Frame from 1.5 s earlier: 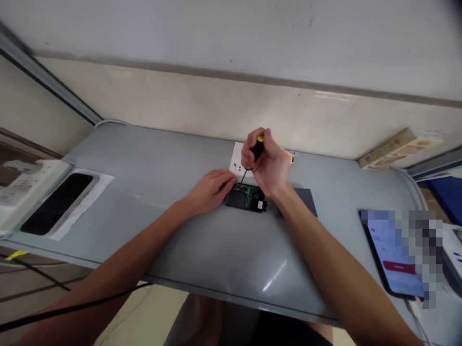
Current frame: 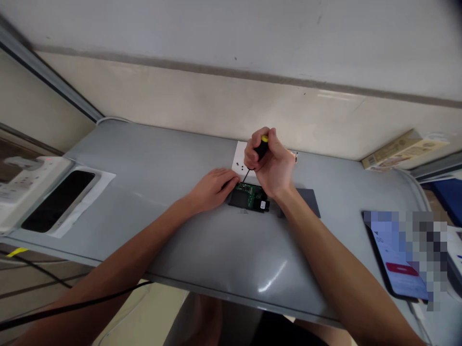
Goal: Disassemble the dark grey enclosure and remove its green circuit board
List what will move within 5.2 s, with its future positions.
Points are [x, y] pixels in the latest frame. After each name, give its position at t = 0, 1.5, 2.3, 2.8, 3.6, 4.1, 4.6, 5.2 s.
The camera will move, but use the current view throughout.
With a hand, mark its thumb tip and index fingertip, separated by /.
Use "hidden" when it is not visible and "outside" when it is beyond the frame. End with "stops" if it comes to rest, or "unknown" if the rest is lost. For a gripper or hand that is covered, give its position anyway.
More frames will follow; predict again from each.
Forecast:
black and yellow screwdriver: [260, 151] [262, 149] [275, 143] [291, 136] [285, 139] [363, 116] [335, 157] [313, 189]
green circuit board: [253, 196] [253, 196] [253, 196] [253, 196] [253, 196] [253, 196] [259, 194] [269, 198]
dark grey enclosure base: [245, 199] [245, 198] [245, 196] [246, 196] [246, 196] [246, 196] [254, 194] [261, 200]
dark grey enclosure lid: [307, 201] [307, 201] [307, 201] [307, 201] [307, 201] [307, 201] [307, 201] [297, 205]
tiny black screw: hidden hidden [247, 178] [262, 171] [247, 173] [267, 164] hidden hidden
left hand: [238, 180]/[239, 185] [238, 180]/[239, 185] [244, 180]/[246, 178] [253, 166]/[252, 170] [248, 169]/[243, 172] [268, 166]/[259, 171] [269, 205]/[271, 184] [270, 220]/[283, 194]
right hand: [281, 119]/[260, 148] [287, 116]/[263, 145] [302, 106]/[279, 137] [324, 99]/[297, 129] [306, 109]/[287, 135] [409, 83]/[388, 105] unknown

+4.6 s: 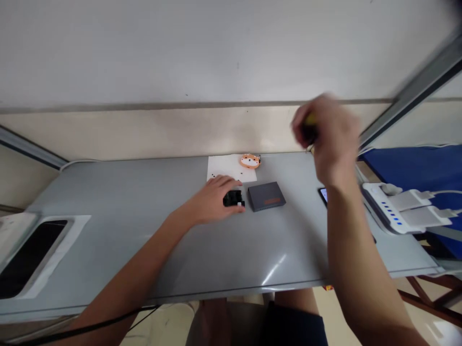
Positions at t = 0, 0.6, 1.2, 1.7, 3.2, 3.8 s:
black and yellow screwdriver: [278, 155] [274, 182] [267, 183] [269, 183] [271, 184] [266, 239]
green circuit board: [235, 198] [242, 199] [241, 230] [241, 230] [241, 230] [242, 227]
dark grey enclosure base: [230, 199] [233, 202] [223, 203] [222, 198] stops
dark grey enclosure lid: [266, 196] [265, 198] [257, 195] [258, 194] [253, 194] [255, 196]
left hand: [242, 204]/[242, 187] [245, 217]/[250, 192] [217, 204]/[219, 199] [221, 212]/[217, 192] [213, 203]/[213, 186] [206, 195]/[210, 184]

